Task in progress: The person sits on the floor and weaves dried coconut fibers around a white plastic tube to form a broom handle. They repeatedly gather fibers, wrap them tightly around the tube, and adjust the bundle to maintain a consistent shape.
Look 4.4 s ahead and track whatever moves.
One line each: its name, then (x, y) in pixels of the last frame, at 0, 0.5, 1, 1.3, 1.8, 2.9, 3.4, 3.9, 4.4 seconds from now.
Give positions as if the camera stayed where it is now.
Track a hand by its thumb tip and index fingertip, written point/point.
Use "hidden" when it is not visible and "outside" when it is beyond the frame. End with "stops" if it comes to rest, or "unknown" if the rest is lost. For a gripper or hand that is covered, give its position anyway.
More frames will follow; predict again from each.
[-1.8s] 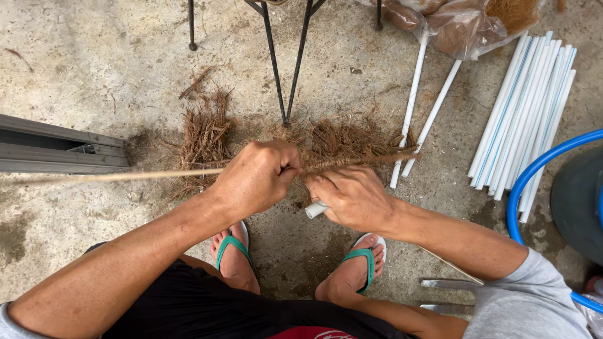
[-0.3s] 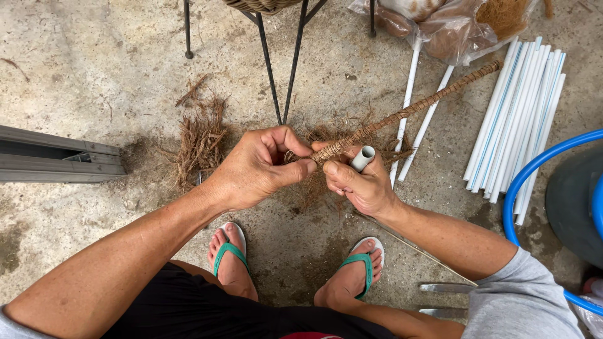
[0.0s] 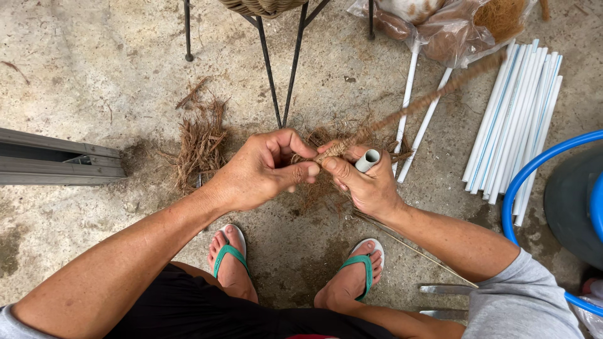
thin stick wrapped in coconut fiber: (322, 156) (330, 147) (323, 163) (325, 170) (328, 165) (310, 149) (299, 142) (296, 171) (312, 206)
short gray plastic tube: (367, 161) (371, 153) (366, 165) (367, 175) (366, 174) (338, 184) (315, 203) (311, 205) (340, 178)
left hand: (311, 169)/(312, 164) (309, 149)/(317, 155) (323, 184)/(324, 178) (322, 188)/(327, 188) (315, 180)/(312, 191) (301, 161)/(300, 143) (291, 154)/(287, 141) (279, 183)/(288, 173) (301, 208)/(311, 208)
right hand: (330, 164)/(323, 158) (334, 152)/(326, 147) (329, 170)/(326, 172) (330, 177)/(325, 175) (331, 171)/(329, 179) (317, 173)/(316, 159) (301, 193)/(295, 174) (314, 202)/(312, 195) (323, 198)/(325, 194)

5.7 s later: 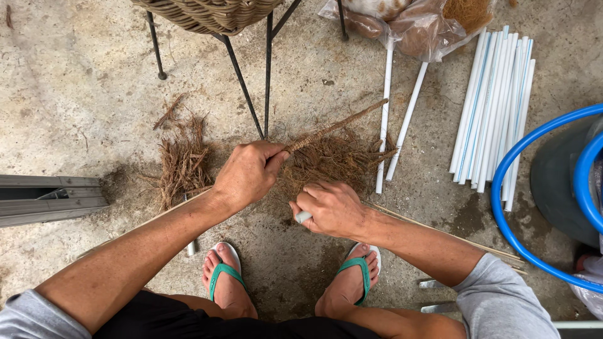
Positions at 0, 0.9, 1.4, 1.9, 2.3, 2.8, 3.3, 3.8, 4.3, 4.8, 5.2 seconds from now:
thin stick wrapped in coconut fiber: (288, 149) (305, 198) (305, 201) (303, 151) (300, 152) (305, 167) (300, 193) (314, 206) (309, 169) (306, 171) (297, 202)
short gray plastic tube: (304, 217) (333, 190) (332, 182) (349, 177) (333, 201) (312, 226) (328, 209) (333, 184) (327, 201) (305, 223) (320, 224)
left hand: (284, 156)/(283, 154) (292, 196)/(293, 201) (302, 214)/(309, 201) (300, 164)/(300, 152) (296, 159)/(299, 152) (297, 175)/(296, 174) (296, 200)/(300, 202) (306, 216)/(307, 209) (304, 176)/(303, 168) (297, 178)/(295, 180) (297, 206)/(303, 210)
right hand: (294, 208)/(310, 208) (312, 187)/(333, 189) (318, 193)/(328, 200) (329, 177)/(336, 187) (312, 199)/(332, 204) (319, 214)/(326, 212) (320, 192)/(329, 200) (322, 195)/(330, 201) (308, 205)/(322, 210) (298, 220)/(319, 213) (320, 210)/(328, 212)

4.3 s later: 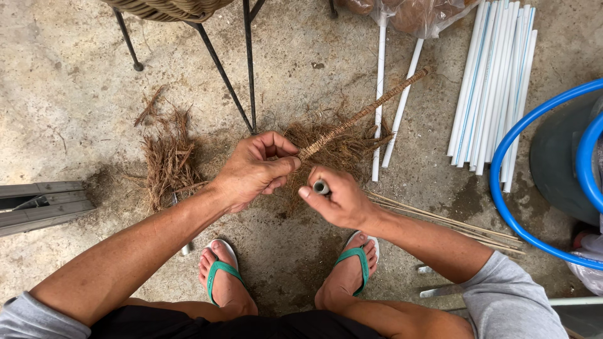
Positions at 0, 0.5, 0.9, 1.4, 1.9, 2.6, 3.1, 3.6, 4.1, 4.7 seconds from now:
thin stick wrapped in coconut fiber: (301, 156) (299, 159) (292, 190) (311, 180) (285, 139) (286, 191) (301, 173) (290, 150) (288, 151) (301, 205)
short gray plastic tube: (321, 187) (300, 211) (315, 211) (331, 161) (313, 179) (305, 200) (325, 161) (317, 180) (296, 206) (322, 176)
left hand: (297, 164)/(295, 156) (290, 166)/(288, 168) (291, 194)/(298, 198) (304, 194)/(305, 187) (281, 148)/(278, 145) (281, 189)/(287, 193) (296, 183)/(300, 176) (283, 155)/(286, 152) (281, 162)/(277, 160) (287, 213)/(286, 212)
right hand: (302, 192)/(317, 196) (293, 208)/(313, 200) (315, 197)/(322, 199) (318, 176)/(326, 179) (296, 185)/(308, 188) (301, 202)/(307, 195) (309, 174)/(316, 185) (300, 186)/(315, 187) (297, 207)/(307, 196) (310, 199)/(328, 188)

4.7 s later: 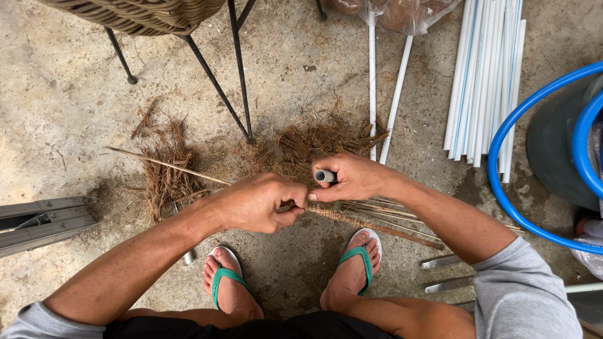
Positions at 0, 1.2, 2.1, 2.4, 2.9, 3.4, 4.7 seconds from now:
thin stick wrapped in coconut fiber: (305, 206) (263, 192) (256, 130) (278, 129) (310, 122) (346, 121) (414, 75)
short gray plastic tube: (325, 176) (277, 213) (283, 131) (299, 133) (322, 126) (357, 121) (430, 92)
left hand: (292, 215)/(291, 214) (266, 194)/(266, 200) (246, 140)/(247, 135) (272, 141)/(271, 138) (309, 133)/(310, 144) (341, 123)/(335, 129) (402, 90)/(388, 89)
right hand: (314, 200)/(332, 188) (280, 211)/(282, 204) (272, 139)/(270, 141) (282, 128)/(276, 133) (302, 118)/(302, 130) (338, 105)/(333, 119) (404, 64)/(400, 75)

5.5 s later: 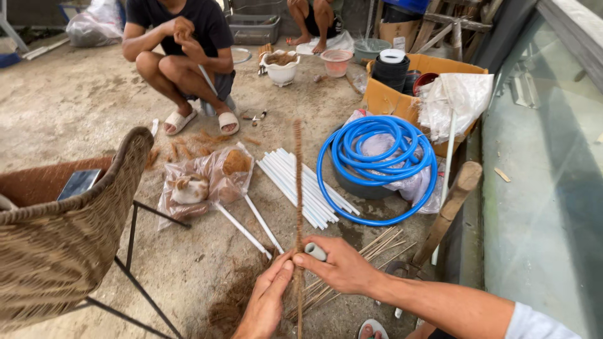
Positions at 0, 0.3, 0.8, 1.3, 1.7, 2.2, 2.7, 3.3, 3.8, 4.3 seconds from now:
thin stick wrapped in coconut fiber: (299, 254) (295, 258) (303, 258) (303, 269) (306, 262) (308, 259) (308, 263) (337, 238) (351, 250) (347, 248)
short gray plastic tube: (316, 251) (316, 253) (324, 245) (324, 255) (326, 254) (329, 250) (331, 254) (361, 228) hidden hidden
left hand: (290, 264)/(300, 249) (292, 272)/(301, 269) (289, 265)/(306, 259) (315, 283)/(306, 274) (305, 281)/(305, 263) (301, 284)/(296, 249) (309, 281)/(313, 275) (239, 296)/(230, 272) outside outside
right hand: (297, 260)/(301, 261) (296, 264)/(295, 267) (306, 255)/(300, 260) (305, 265)/(312, 275) (308, 264)/(309, 273) (309, 260)/(318, 269) (311, 264)/(308, 266) (340, 234)/(340, 235) (356, 246)/(351, 248) (347, 238)/(343, 239)

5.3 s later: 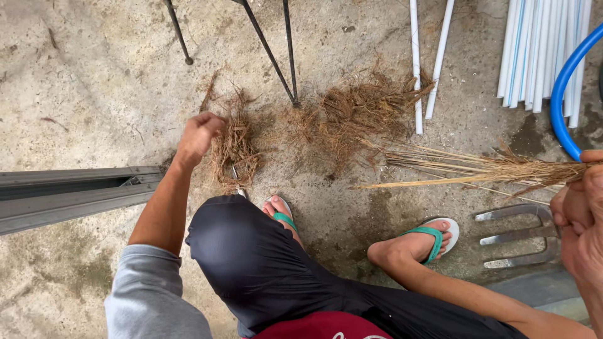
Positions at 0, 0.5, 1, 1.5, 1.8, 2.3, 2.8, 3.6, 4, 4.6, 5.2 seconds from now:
thin stick wrapped in coconut fiber: (577, 170) (571, 169) (571, 173) (539, 155) (523, 148) (537, 137) (537, 134) (536, 132) (556, 130) (516, 151) (517, 140)
short gray plastic tube: hidden hidden hidden (599, 179) (572, 168) (581, 158) (582, 154) (572, 147) outside (571, 165) (577, 153)
small tuft of coconut fiber: hidden hidden hidden hidden (207, 134) hidden hidden hidden (404, 82) (445, 94) (477, 135)
left hand: (228, 119)/(233, 118) (237, 138)/(230, 134) (219, 111)/(214, 112) (229, 114)/(220, 114) (213, 110)/(208, 118) (275, 88)/(271, 96) (328, 75)/(325, 83) (389, 40)/(389, 44) (379, 94)/(379, 93) (421, 102)/(421, 99) (463, 154)/(462, 148)
right hand: (593, 173)/(575, 162) (584, 174)/(570, 164) (589, 176)/(568, 165) (542, 160)/(532, 149) (528, 154)/(515, 153) (540, 143)/(519, 157) (539, 144)/(518, 140) (528, 145)/(513, 153) (556, 136)/(546, 130) (520, 154)/(520, 170) (534, 149)/(507, 124)

